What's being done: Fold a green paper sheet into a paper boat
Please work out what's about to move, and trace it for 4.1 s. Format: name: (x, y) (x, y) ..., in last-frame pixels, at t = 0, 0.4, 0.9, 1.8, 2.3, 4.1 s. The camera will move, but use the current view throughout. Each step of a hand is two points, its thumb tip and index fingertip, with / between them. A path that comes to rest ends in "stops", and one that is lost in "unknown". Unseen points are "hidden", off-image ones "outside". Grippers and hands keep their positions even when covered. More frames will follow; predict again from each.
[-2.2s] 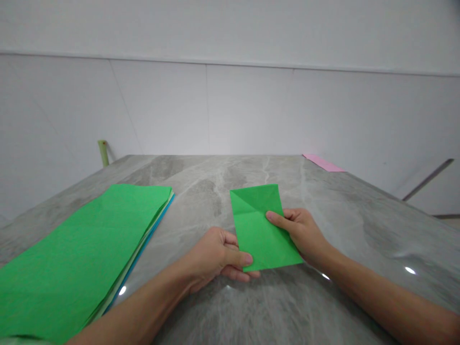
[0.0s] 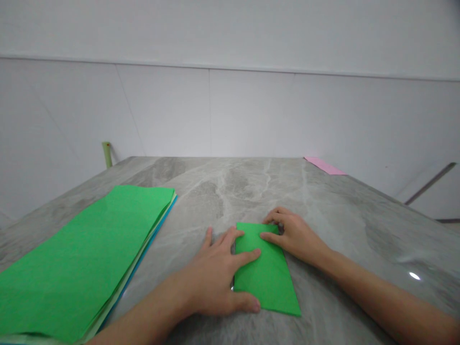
left hand: (264, 317)/(261, 253) (248, 276)/(255, 246) (244, 291)/(241, 229) (249, 280)/(242, 264) (253, 275)/(243, 283) (257, 264)/(255, 243)
right hand: (264, 234)/(264, 228) (257, 246)/(244, 228) (262, 245)/(243, 225) (255, 260)/(238, 237) (261, 253)/(236, 229) unknown

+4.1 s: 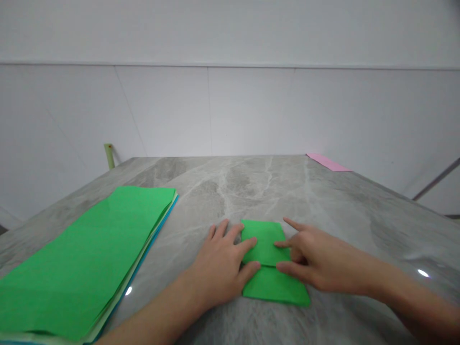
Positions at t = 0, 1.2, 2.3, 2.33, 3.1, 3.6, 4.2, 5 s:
folded green paper sheet: (269, 263) (247, 226) (257, 246) (257, 243) (255, 236) (249, 234) (249, 235) (252, 239)
left hand: (258, 263)/(256, 242) (240, 251)/(242, 232) (245, 237)/(246, 217) (244, 237)/(244, 215) (239, 245)/(244, 228) (240, 249)/(242, 223) (241, 251)/(240, 223) (254, 281)/(249, 229)

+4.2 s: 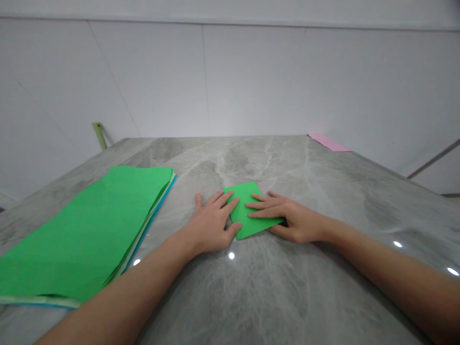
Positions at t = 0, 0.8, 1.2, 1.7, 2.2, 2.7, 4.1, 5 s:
folded green paper sheet: (247, 211) (251, 214) (251, 216) (251, 221) (251, 221) (250, 223) (248, 206) (243, 205)
left hand: (240, 225)/(239, 200) (252, 250)/(247, 205) (245, 237)/(245, 204) (240, 257)/(249, 207) (240, 245)/(248, 206) (254, 254)/(245, 197) (249, 243)/(248, 208) (239, 234)/(239, 203)
right hand: (273, 227)/(247, 215) (267, 235)/(253, 231) (269, 236)/(257, 232) (259, 221)/(266, 225) (253, 217)/(261, 220) (250, 217)/(259, 219) (258, 210)/(259, 180) (265, 201)/(258, 196)

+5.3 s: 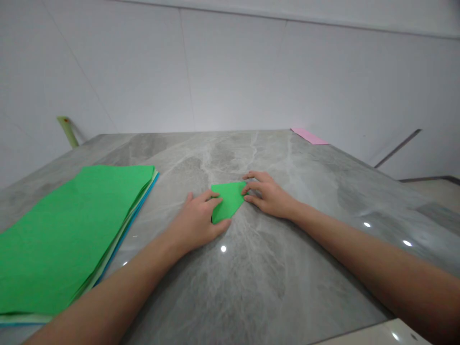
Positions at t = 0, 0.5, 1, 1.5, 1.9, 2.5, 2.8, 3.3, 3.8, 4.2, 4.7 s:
folded green paper sheet: (228, 199) (227, 201) (228, 200) (225, 193) (260, 195) (260, 239) (253, 242) (247, 233) (232, 215) (235, 220) (232, 216)
left hand: (228, 221)/(224, 202) (228, 220)/(224, 202) (224, 216)/(223, 199) (207, 198)/(213, 192) (222, 208)/(237, 207) (230, 225)/(237, 219) (229, 220)/(229, 223) (217, 208)/(218, 208) (220, 214)/(227, 213) (228, 222)/(236, 207) (235, 230)/(231, 201)
right hand: (246, 198)/(243, 196) (240, 205)/(238, 198) (240, 200)/(238, 197) (237, 216)/(227, 212) (258, 174)/(235, 186) (243, 201)/(234, 188) (232, 225)/(223, 198) (241, 209)/(236, 196) (240, 213)/(235, 201) (238, 221)/(221, 211) (233, 210)/(225, 191)

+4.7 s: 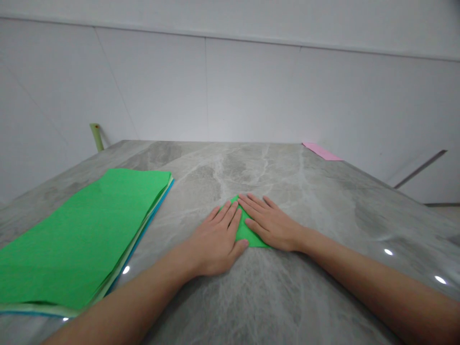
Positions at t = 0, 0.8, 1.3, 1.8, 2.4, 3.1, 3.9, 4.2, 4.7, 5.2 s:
folded green paper sheet: (244, 226) (236, 215) (239, 213) (248, 229) (249, 228) (248, 225) (252, 225) (253, 225) (252, 237) (247, 254)
left hand: (247, 241)/(243, 211) (251, 253)/(241, 207) (231, 226)/(241, 216) (232, 221)/(240, 189) (239, 231)/(247, 229) (234, 246)/(249, 221) (234, 248)/(249, 220) unknown
right hand: (245, 221)/(237, 201) (247, 235)/(234, 214) (250, 228)/(240, 218) (257, 206)/(264, 180) (246, 223)/(257, 184) (238, 244)/(250, 188) (253, 211)/(268, 178) (260, 202)/(276, 177) (260, 202)/(270, 180) (255, 207)/(268, 181)

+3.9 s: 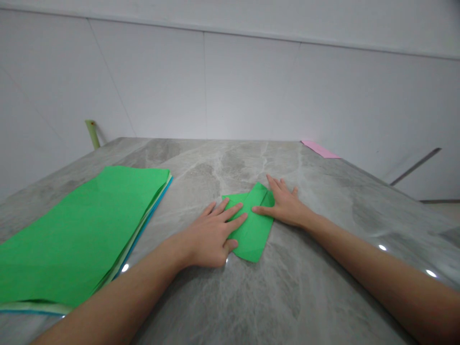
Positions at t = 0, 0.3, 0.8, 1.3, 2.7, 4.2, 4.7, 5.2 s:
folded green paper sheet: (252, 222) (252, 222) (251, 234) (246, 250) (238, 232) (244, 232) stops
right hand: (252, 208)/(268, 175) (259, 199)/(275, 174) (259, 199)/(269, 178) (254, 204)/(267, 178) (252, 216)/(242, 216) (254, 222)/(243, 203) (265, 235)/(247, 233) (270, 218)/(248, 214)

